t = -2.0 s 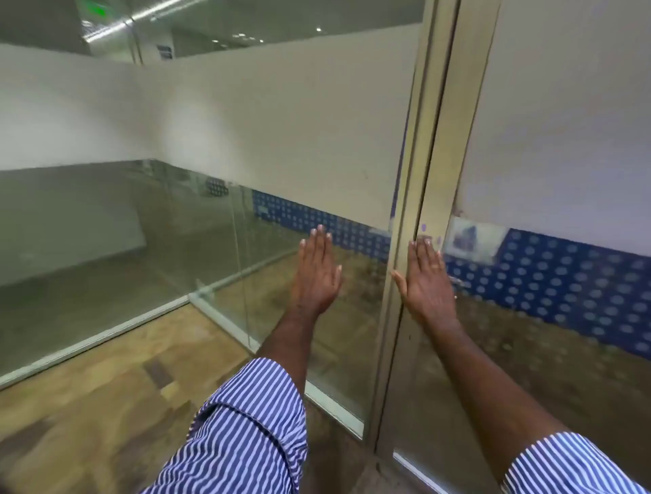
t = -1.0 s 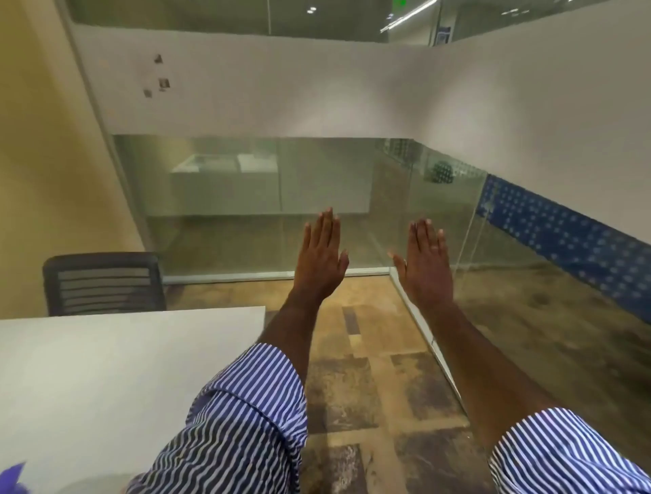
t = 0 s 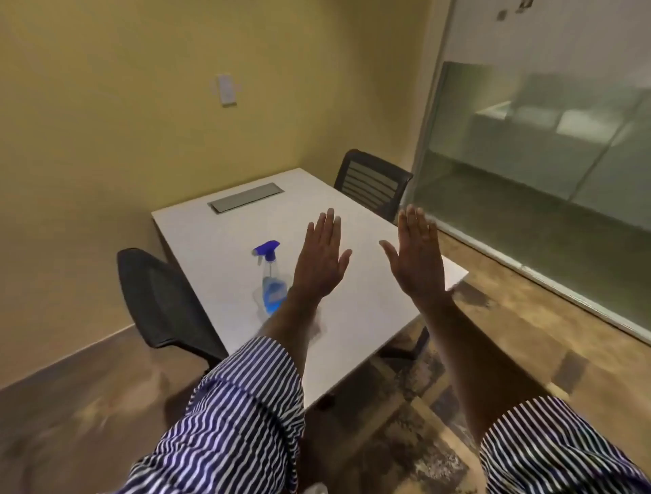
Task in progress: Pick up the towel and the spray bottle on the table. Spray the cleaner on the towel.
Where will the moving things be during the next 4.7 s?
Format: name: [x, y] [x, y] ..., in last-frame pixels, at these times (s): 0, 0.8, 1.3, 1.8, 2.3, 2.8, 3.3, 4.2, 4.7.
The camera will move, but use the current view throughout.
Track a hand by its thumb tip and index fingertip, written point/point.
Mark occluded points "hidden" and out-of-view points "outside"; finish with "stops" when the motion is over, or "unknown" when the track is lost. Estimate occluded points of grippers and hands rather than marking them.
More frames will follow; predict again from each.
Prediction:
purple and white striped towel: hidden [293, 315] [293, 315] [294, 314] [293, 311] [278, 298] [255, 285] [217, 256] [201, 252]
spray bottle of blue cleaner: [272, 280] [272, 280] [272, 280] [272, 280] [272, 280] [272, 280] [272, 280] [271, 276] [271, 262]
left hand: [351, 247]/[337, 221] [254, 311]/[245, 312] [283, 299]/[265, 298] [289, 293]/[273, 303] [284, 299]/[277, 313] [245, 309]/[264, 322] [223, 243]/[233, 263] [177, 238]/[168, 231] [159, 238]/[153, 230]
right hand: [382, 239]/[404, 213] [311, 286]/[313, 282] [299, 293]/[298, 288] [297, 301]/[299, 293] [296, 299]/[300, 300] [291, 273]/[288, 273] [281, 289]/[280, 287] [277, 267]/[272, 249] [254, 251]/[250, 247]

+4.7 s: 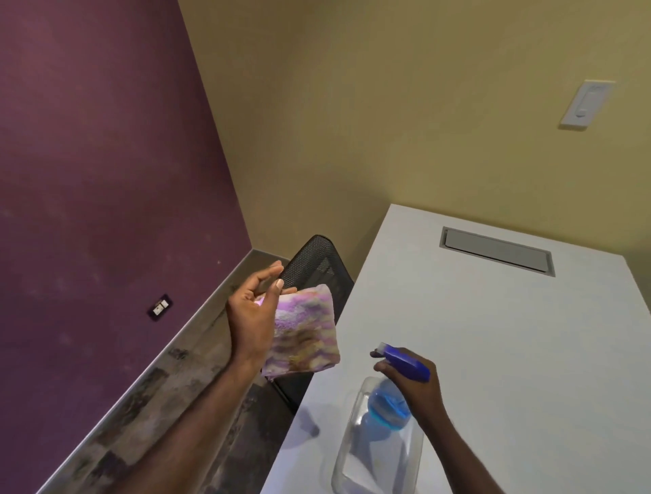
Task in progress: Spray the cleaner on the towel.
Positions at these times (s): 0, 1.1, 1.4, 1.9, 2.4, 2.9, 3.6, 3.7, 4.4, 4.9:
purple and white striped towel: [299, 330] [292, 285] [289, 283] [293, 280] [303, 285] [315, 307] [339, 308] [348, 307] [358, 314] outside
spray bottle of blue cleaner: [394, 390] [340, 379] [343, 384] [370, 404] [386, 401] stops
left hand: [278, 283]/[281, 269] [256, 230]/[261, 195] [252, 229]/[258, 194] [252, 227]/[260, 196] [262, 232]/[274, 204] [281, 253]/[295, 235] [307, 249]/[321, 238] [318, 243]/[331, 233] [349, 216]/[375, 215] [485, 413]/[517, 435]
right hand: [376, 365]/[382, 353] [310, 311]/[318, 281] [318, 319]/[333, 295] [342, 343]/[350, 320] [358, 356]/[368, 342] [370, 380]/[370, 369] [450, 309]/[448, 282] [423, 283]/[420, 263] [416, 269]/[413, 262] [515, 394]/[500, 371]

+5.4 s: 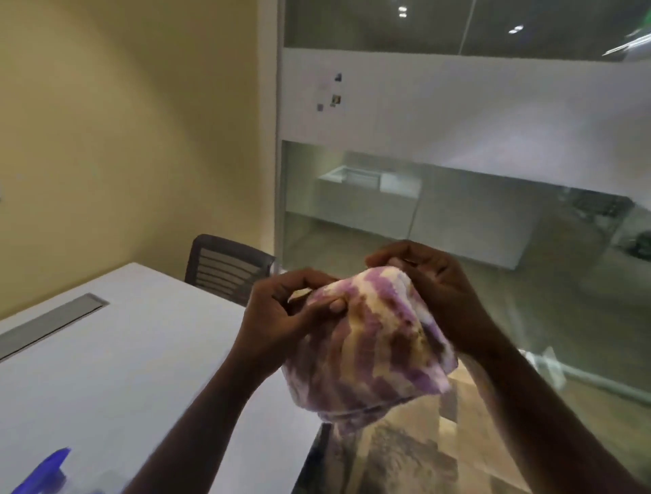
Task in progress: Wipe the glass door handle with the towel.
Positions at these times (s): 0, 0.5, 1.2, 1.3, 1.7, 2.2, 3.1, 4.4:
purple and white striped towel: [368, 346] outside hidden hidden hidden hidden hidden hidden
left hand: [342, 302]/[345, 293] outside unknown
right hand: [386, 260]/[370, 265] outside unknown

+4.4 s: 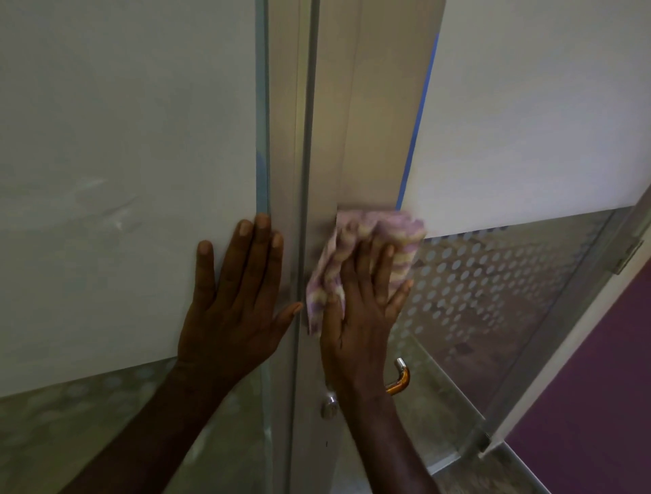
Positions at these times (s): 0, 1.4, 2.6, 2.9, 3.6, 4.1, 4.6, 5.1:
purple and white striped towel: [361, 255] [340, 329] [364, 246] [370, 220] [364, 291] [352, 318] [359, 290] [373, 285]
left hand: [296, 290]/[266, 230] [291, 287]/[265, 231] [316, 318]/[271, 229] [316, 317]/[271, 229] [314, 315]/[270, 230] [312, 312]/[270, 230] [287, 389]/[277, 339] [286, 378]/[273, 340]
right hand: [333, 283]/[354, 241] [314, 345]/[341, 327] [313, 272]/[364, 238] [318, 243]/[373, 205] [324, 297]/[364, 275] [306, 356]/[350, 305] [313, 329]/[362, 283] [335, 334]/[367, 282]

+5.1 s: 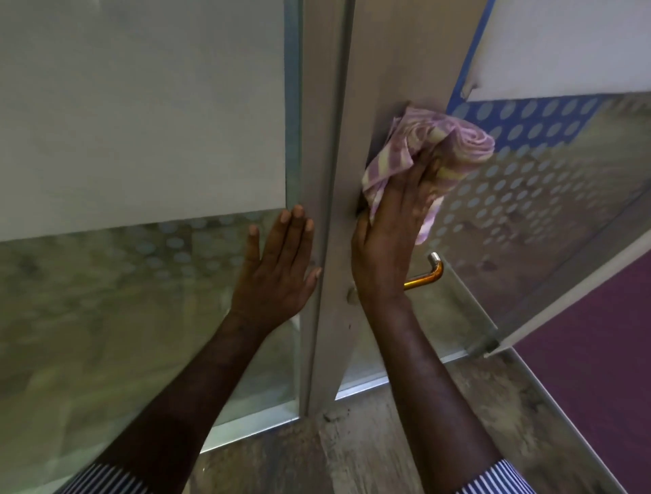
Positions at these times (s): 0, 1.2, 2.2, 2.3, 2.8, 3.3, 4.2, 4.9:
purple and white striped towel: [422, 158] [384, 264] [390, 271] [388, 271] [395, 277] [415, 261] [399, 278] [396, 273]
right hand: [370, 215]/[415, 153] [370, 287]/[388, 254] [364, 279]/[394, 251] [361, 276]/[390, 250] [393, 287]/[394, 256] [436, 260]/[454, 235] [389, 285]/[392, 259] [361, 277]/[388, 264]

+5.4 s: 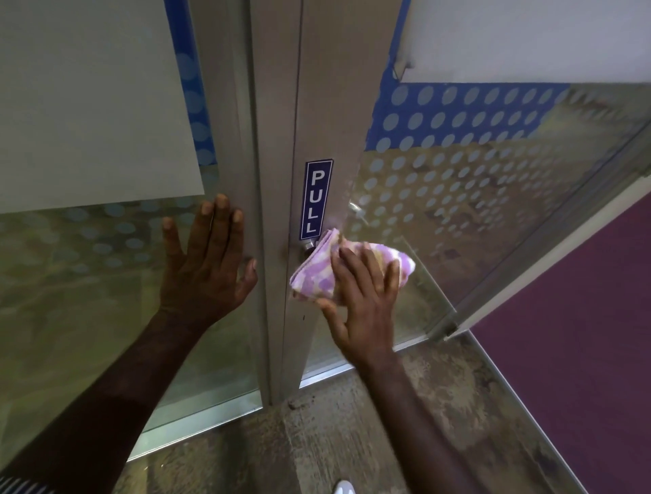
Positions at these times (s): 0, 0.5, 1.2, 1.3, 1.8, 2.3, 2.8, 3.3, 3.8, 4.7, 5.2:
purple and white striped towel: [348, 265] [362, 258] [357, 237] [343, 252] [344, 257] [344, 270] [338, 274] [334, 270] [331, 250] [324, 265] [337, 265]
right hand: [321, 289]/[337, 253] [352, 250]/[400, 255] [335, 265]/[347, 222] [320, 272]/[317, 240] [314, 279]/[335, 245] [296, 258]/[347, 241] [296, 281]/[319, 251] [319, 260]/[331, 251] [311, 255]/[337, 214] [282, 275]/[301, 235] [320, 295]/[297, 278]

